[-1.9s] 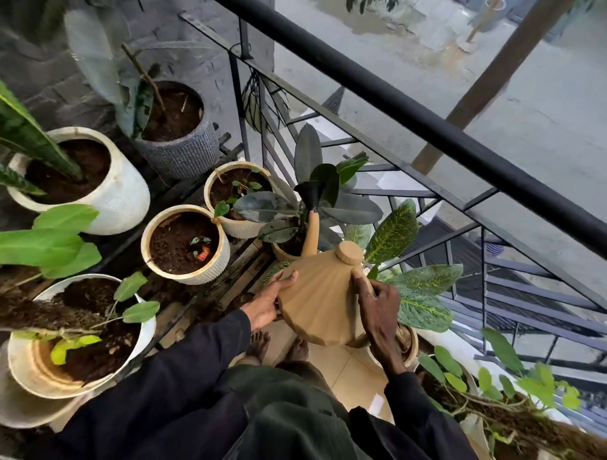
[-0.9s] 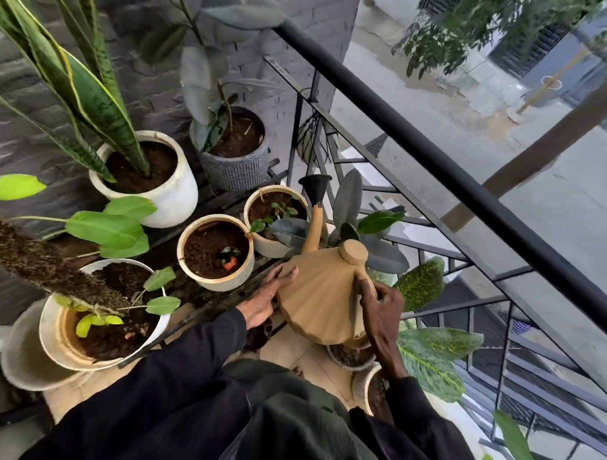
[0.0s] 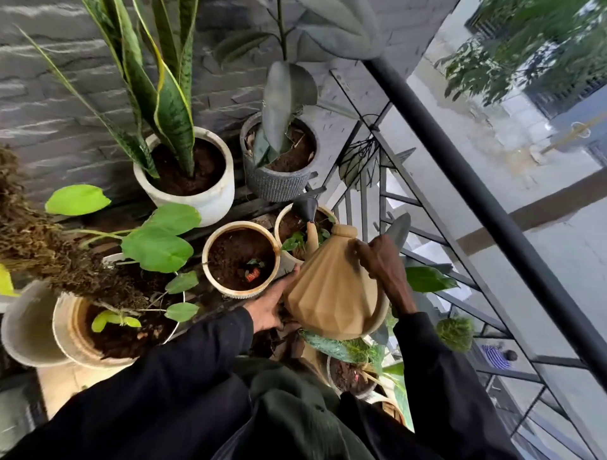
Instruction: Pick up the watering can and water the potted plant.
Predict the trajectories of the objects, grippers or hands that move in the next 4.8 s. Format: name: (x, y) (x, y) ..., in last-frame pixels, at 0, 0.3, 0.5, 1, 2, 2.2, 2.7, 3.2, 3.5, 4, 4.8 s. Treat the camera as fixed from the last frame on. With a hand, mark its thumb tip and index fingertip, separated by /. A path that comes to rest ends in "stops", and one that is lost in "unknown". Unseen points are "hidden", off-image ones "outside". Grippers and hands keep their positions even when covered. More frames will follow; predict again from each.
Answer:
tan watering can with black nozzle: (332, 285) (331, 278) (334, 276) (343, 273) (349, 275) (348, 273) (348, 274) (349, 264) (352, 251) (359, 217) (362, 175)
left hand: (303, 267)/(308, 292) (301, 260)/(306, 287) (306, 258)/(308, 286) (312, 258)/(313, 285) (318, 264)/(316, 274) (320, 263)/(315, 266) (322, 263)/(309, 260) (323, 254)/(308, 247) (326, 240)/(311, 234) (327, 211)/(326, 227) (329, 171)/(333, 198)
right hand: (355, 238)/(365, 261) (351, 231)/(359, 251) (353, 232)/(362, 249) (358, 229)/(368, 249) (378, 238)/(385, 267) (380, 241)/(388, 269) (387, 248)/(382, 270) (389, 240)/(384, 263) (400, 228)/(385, 248) (386, 170)/(391, 198) (366, 115)/(373, 126)

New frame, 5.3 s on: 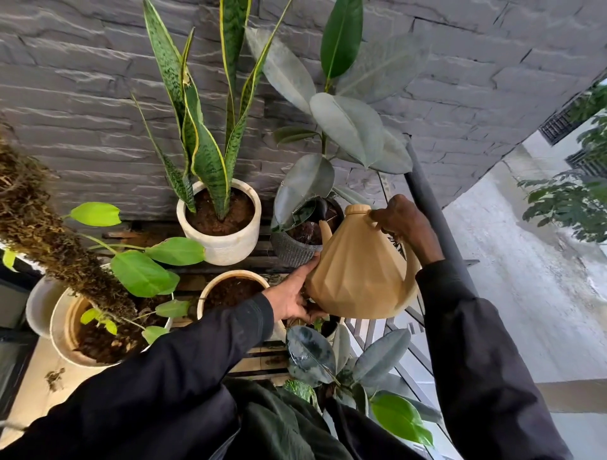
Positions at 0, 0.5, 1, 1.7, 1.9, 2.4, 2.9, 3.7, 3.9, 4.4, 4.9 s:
tan watering can with black nozzle: (358, 268) (358, 279) (351, 293) (347, 293) (345, 294) (334, 298) (286, 302) (263, 266) (264, 261) (267, 260) (266, 266)
left hand: (324, 255)/(324, 280) (327, 261)/(324, 286) (325, 273)/(317, 291) (322, 274)/(314, 280) (322, 276)/(312, 281) (312, 277)/(304, 279) (258, 287)/(251, 291) (219, 258)/(242, 289) (220, 252)/(245, 284) (224, 253)/(247, 285) (225, 260)/(242, 289)
right hand: (374, 215)/(382, 225) (380, 230)/(387, 244) (385, 257)/(393, 286) (387, 264)/(387, 290) (385, 263)/(386, 292) (376, 272)/(376, 297) (321, 266)/(328, 292) (268, 205)/(279, 217) (266, 198)/(278, 207) (267, 197)/(280, 207) (272, 206)/(282, 215)

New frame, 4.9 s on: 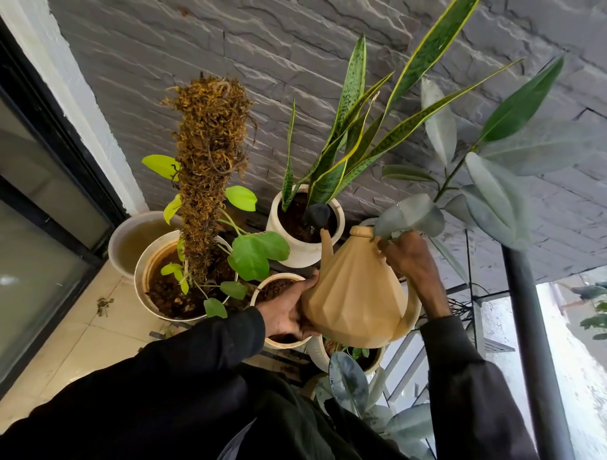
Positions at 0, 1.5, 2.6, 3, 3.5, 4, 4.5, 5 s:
tan watering can with black nozzle: (356, 292) (322, 302) (345, 378) (343, 378) (344, 381) stops
left hand: (321, 273)/(323, 304) (304, 281)/(296, 275) (315, 362)/(302, 379) (311, 366)/(296, 380) (310, 368)/(299, 384) (316, 370)/(298, 383) (316, 370)/(301, 384) (312, 373)/(301, 391)
right hand: (381, 240)/(386, 251) (369, 288)/(362, 309) (372, 334)/(378, 356) (362, 329)/(371, 350) (363, 331)/(369, 348) (366, 330)/(375, 351) (375, 339)/(387, 357) (370, 338)/(379, 358)

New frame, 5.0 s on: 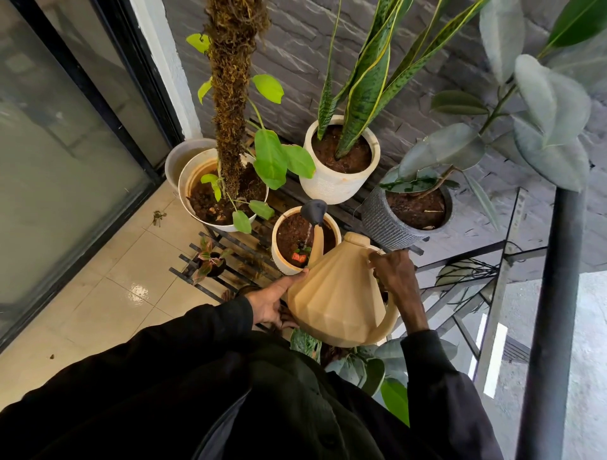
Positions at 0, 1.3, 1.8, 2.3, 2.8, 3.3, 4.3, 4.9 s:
tan watering can with black nozzle: (340, 290) (332, 294) (311, 302) (238, 355) (220, 383) (223, 384) (218, 396) (200, 407)
left hand: (310, 273)/(299, 293) (306, 261)/(305, 270) (286, 267)/(287, 271) (221, 334)/(219, 326) (203, 354)/(202, 365) (204, 353)/(197, 369) (201, 364)/(191, 379) (189, 375)/(188, 368)
right hand: (372, 251)/(376, 273) (382, 291)/(374, 307) (365, 306)/(354, 310) (279, 348)/(275, 360) (255, 361)/(258, 384) (250, 355)/(253, 375) (247, 370)/(251, 390) (235, 402)/(235, 423)

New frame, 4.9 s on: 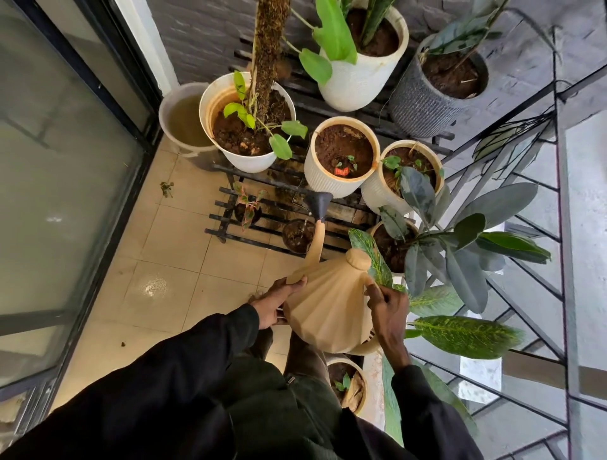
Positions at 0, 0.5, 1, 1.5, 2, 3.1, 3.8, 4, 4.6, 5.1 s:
tan watering can with black nozzle: (331, 301) (325, 297) (325, 287) (322, 245) (300, 178) (260, 143) (259, 151) (259, 154) (269, 158) (288, 147)
left hand: (310, 278)/(294, 283) (305, 280)/(288, 271) (307, 268)/(288, 259) (299, 229)/(280, 226) (265, 174)/(261, 193) (217, 134)/(233, 175) (217, 142)/(227, 177) (222, 146)/(229, 180) (239, 146)/(233, 170) (257, 142)/(245, 147)
right hand: (370, 279)/(369, 303) (372, 291)/(361, 305) (375, 281)/(366, 299) (366, 226)/(367, 235) (323, 128)/(335, 156) (260, 78)/(270, 90) (263, 87)/(275, 106) (259, 85)/(283, 114) (297, 113)/(308, 139) (323, 99)/(330, 129)

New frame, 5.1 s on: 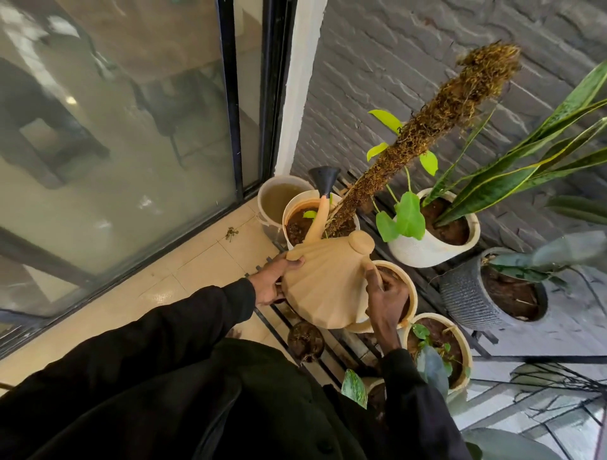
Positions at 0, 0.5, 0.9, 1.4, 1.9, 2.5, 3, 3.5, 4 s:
tan watering can with black nozzle: (328, 278) (326, 305) (295, 352) (272, 352) (274, 344) (275, 341) (278, 342) stops
left hand: (308, 261)/(299, 256) (304, 288)/(293, 280) (278, 333)/(268, 329) (255, 335)/(247, 339) (254, 328)/(249, 339) (255, 325)/(252, 337) (257, 326)/(253, 340) (258, 325)/(255, 338) (260, 330)/(253, 337)
right hand: (371, 263)/(367, 284) (367, 291)/(364, 297) (334, 339)/(333, 349) (301, 332)/(297, 348) (300, 323)/(297, 336) (298, 314)/(298, 328) (302, 316)/(304, 329) (301, 315)/(303, 329) (308, 327)/(307, 340)

